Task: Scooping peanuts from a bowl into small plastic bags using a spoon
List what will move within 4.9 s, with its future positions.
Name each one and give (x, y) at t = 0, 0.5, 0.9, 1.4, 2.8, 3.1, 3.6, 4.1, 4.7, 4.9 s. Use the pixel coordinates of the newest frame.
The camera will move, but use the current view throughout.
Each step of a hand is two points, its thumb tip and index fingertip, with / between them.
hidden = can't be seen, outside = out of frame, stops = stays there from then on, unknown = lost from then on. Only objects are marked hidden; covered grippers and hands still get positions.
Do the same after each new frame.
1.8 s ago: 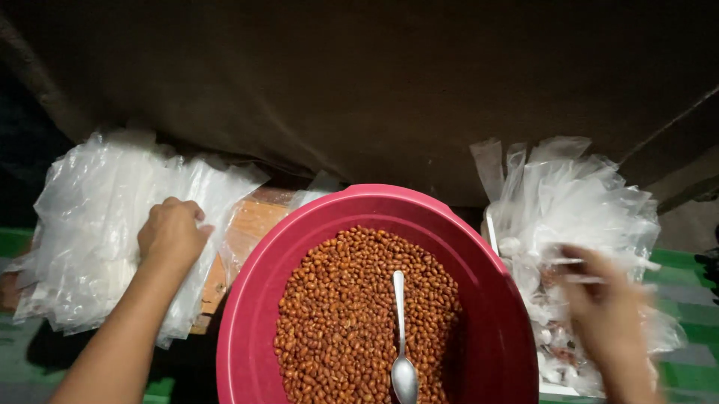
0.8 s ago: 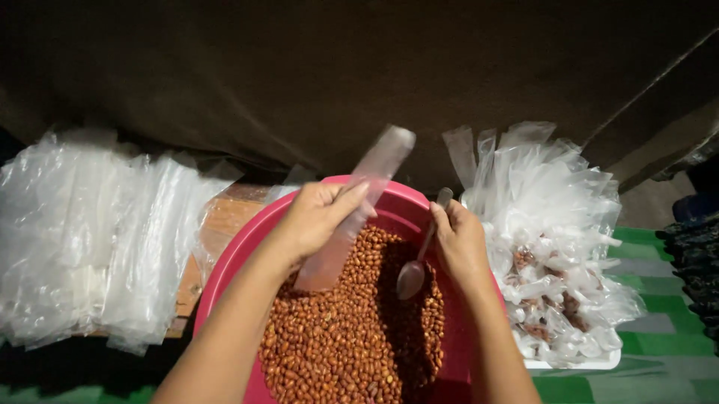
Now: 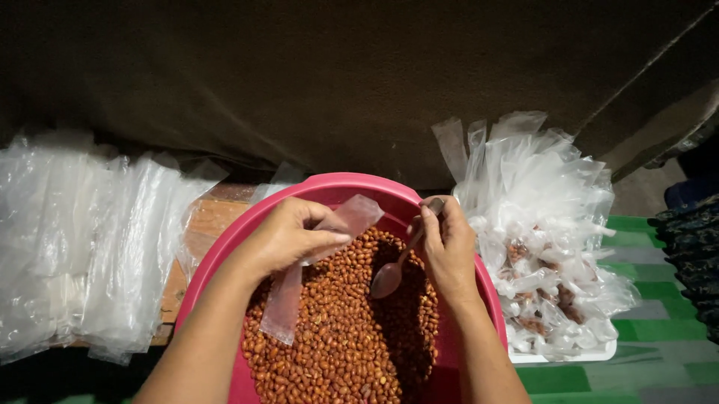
metal spoon: (406, 251) (399, 248) (375, 261) (368, 266) (509, 185) (500, 185) (508, 184) (412, 288) (404, 297) (400, 297)
small clear plastic bag: (309, 258) (311, 252) (313, 267) (309, 269) (322, 273) (327, 275) (335, 277) (318, 265) (322, 267) (323, 269)
left hand: (346, 244)/(350, 236) (347, 236)/(345, 230) (343, 248)/(343, 232) (352, 239)/(355, 230) (367, 262)/(363, 245) (367, 268)/(371, 249) (365, 260)/(374, 244) (354, 236)/(359, 213) (360, 244)/(365, 220) (361, 244)/(368, 221)
right hand: (432, 207)/(427, 205) (425, 205)/(418, 206) (398, 216)/(391, 217) (386, 223)/(378, 225) (586, 152)/(582, 149) (574, 145)/(567, 145) (535, 178)/(518, 180) (445, 251)/(439, 241) (427, 254)/(420, 250) (422, 254)/(414, 249)

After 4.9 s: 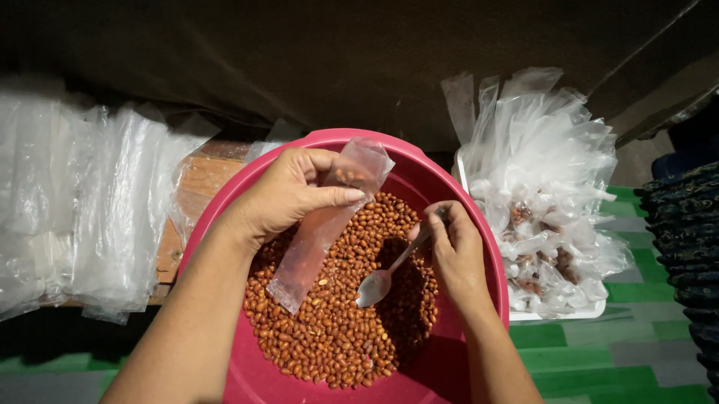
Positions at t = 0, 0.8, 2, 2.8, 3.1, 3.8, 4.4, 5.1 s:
metal spoon: (402, 257) (383, 263) (501, 131) (402, 274) (386, 276) (538, 136) (410, 270) (389, 285)
left hand: (367, 201)/(373, 178) (368, 204)/(374, 181) (371, 223)/(384, 193) (373, 203)/(376, 179) (373, 204)/(377, 181) (369, 219)/(380, 188) stops
right hand: (425, 215)/(417, 210) (409, 221)/(402, 219) (603, 74)/(595, 80) (435, 236)/(426, 231) (426, 237)/(418, 234) (647, 91)/(646, 87) (451, 221)/(441, 223) (423, 241)/(416, 246)

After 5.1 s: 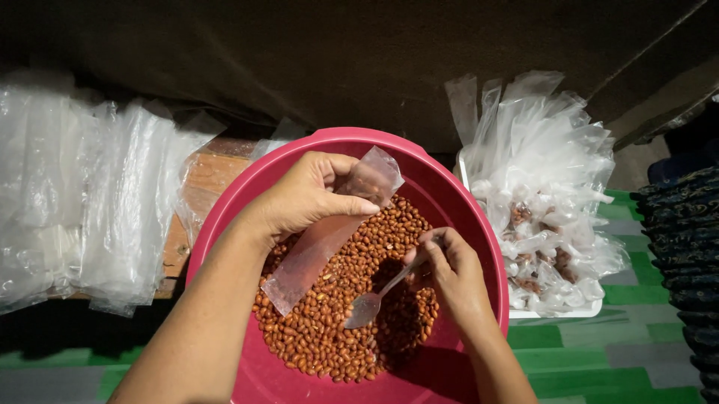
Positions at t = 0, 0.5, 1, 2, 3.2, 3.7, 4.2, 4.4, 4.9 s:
metal spoon: (393, 282) (401, 276) (555, 189) (411, 254) (542, 148) (531, 127) (420, 264) (406, 269) (384, 275)
left hand: (377, 213)/(390, 185) (375, 212)/(388, 186) (388, 224)/(400, 198) (384, 203)/(389, 176) (388, 221)/(404, 186) (386, 213)/(405, 180) (381, 207)/(393, 173) stops
right hand: (427, 239)/(420, 244) (447, 237)/(440, 239) (659, 159)/(652, 153) (438, 222)/(427, 217) (635, 115)/(631, 110) (683, 114)/(665, 87) (453, 222)/(440, 220) (437, 227)/(423, 223) (428, 226)/(414, 228)

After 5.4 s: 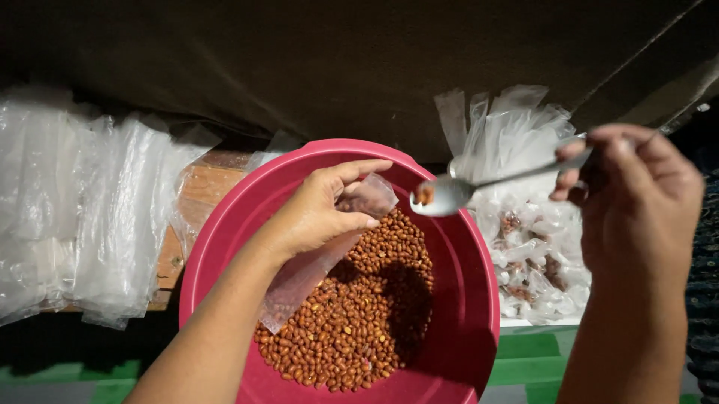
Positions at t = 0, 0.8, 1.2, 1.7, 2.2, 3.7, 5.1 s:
metal spoon: (511, 177) (504, 157) (419, 266) (391, 272) (407, 264) (404, 272) (404, 272)
small clear plastic bag: (326, 252) (332, 253) (333, 248) (334, 247) (331, 254) (337, 255) (411, 188)
left hand: (374, 225)/(391, 164) (379, 222)/(391, 167) (381, 217)/(386, 154) (381, 218)/(386, 158) (381, 226)/(390, 164) (393, 229)/(409, 157) (394, 208)/(391, 225)
right hand: (604, 144)/(593, 140) (627, 159)/(601, 143) (451, 227)/(438, 225) (419, 231)/(406, 230) (462, 218)/(448, 217) (401, 205)/(400, 199) (515, 163)/(517, 157)

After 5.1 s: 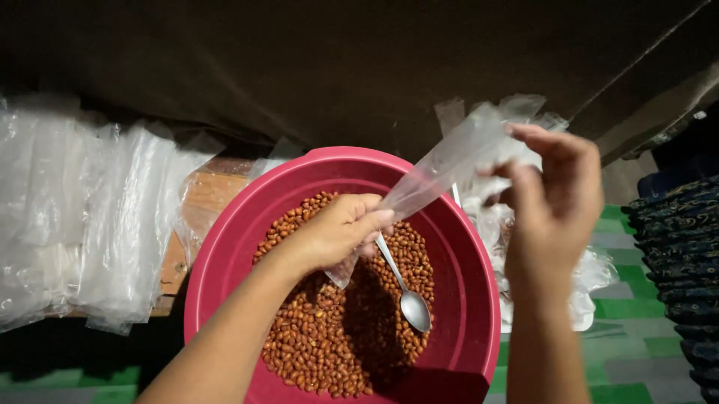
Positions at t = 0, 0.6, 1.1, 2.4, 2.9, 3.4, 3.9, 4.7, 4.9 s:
metal spoon: (399, 277) (399, 277) (399, 277) (399, 277) (399, 277) (399, 277) (399, 277) (402, 294) (398, 287)
small clear plastic bag: (407, 196) (361, 213) (391, 260) (372, 214) (386, 220) (478, 237) (548, 277) stops
left hand: (390, 217)/(386, 234) (356, 221)/(355, 211) (409, 244)/(407, 247) (371, 221)/(381, 208) (387, 225)/(390, 225) (395, 202)/(394, 196) (382, 203)/(380, 191) (370, 193)/(367, 182) (331, 157)/(330, 147)
right hand: (508, 173)/(510, 167) (398, 241)/(391, 248) (380, 260)/(391, 278) (381, 234)/(382, 218) (389, 225)/(390, 224) (490, 214)/(497, 221) (564, 262)/(566, 257) (377, 267)/(382, 251) (381, 263)/(391, 248)

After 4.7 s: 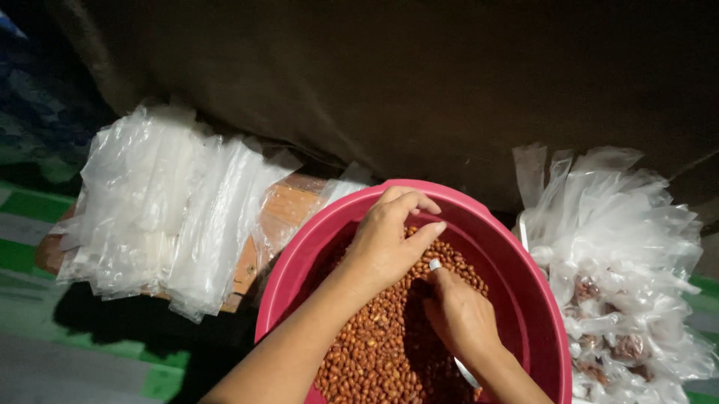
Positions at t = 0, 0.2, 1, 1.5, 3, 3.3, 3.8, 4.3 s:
metal spoon: (454, 334) (450, 327) (447, 328) (459, 306) (507, 271) (510, 274) (477, 284) (400, 312)
small clear plastic bag: hidden hidden (207, 186) (267, 144) (374, 255) (368, 260) (374, 258) (378, 258)
left hand: (439, 227)/(437, 216) (407, 188)/(406, 178) (204, 168)/(208, 171) (279, 138)/(277, 127) (404, 235)/(401, 225) (398, 234)/(400, 221) (404, 230)/(406, 221) (407, 233)/(408, 225)
right hand: (428, 301)/(436, 285) (433, 298)/(445, 284) (431, 287)/(437, 287) (448, 274)/(446, 267) (529, 245)/(529, 243) (537, 245)/(538, 241) (509, 246)/(513, 232) (419, 268)/(422, 265)

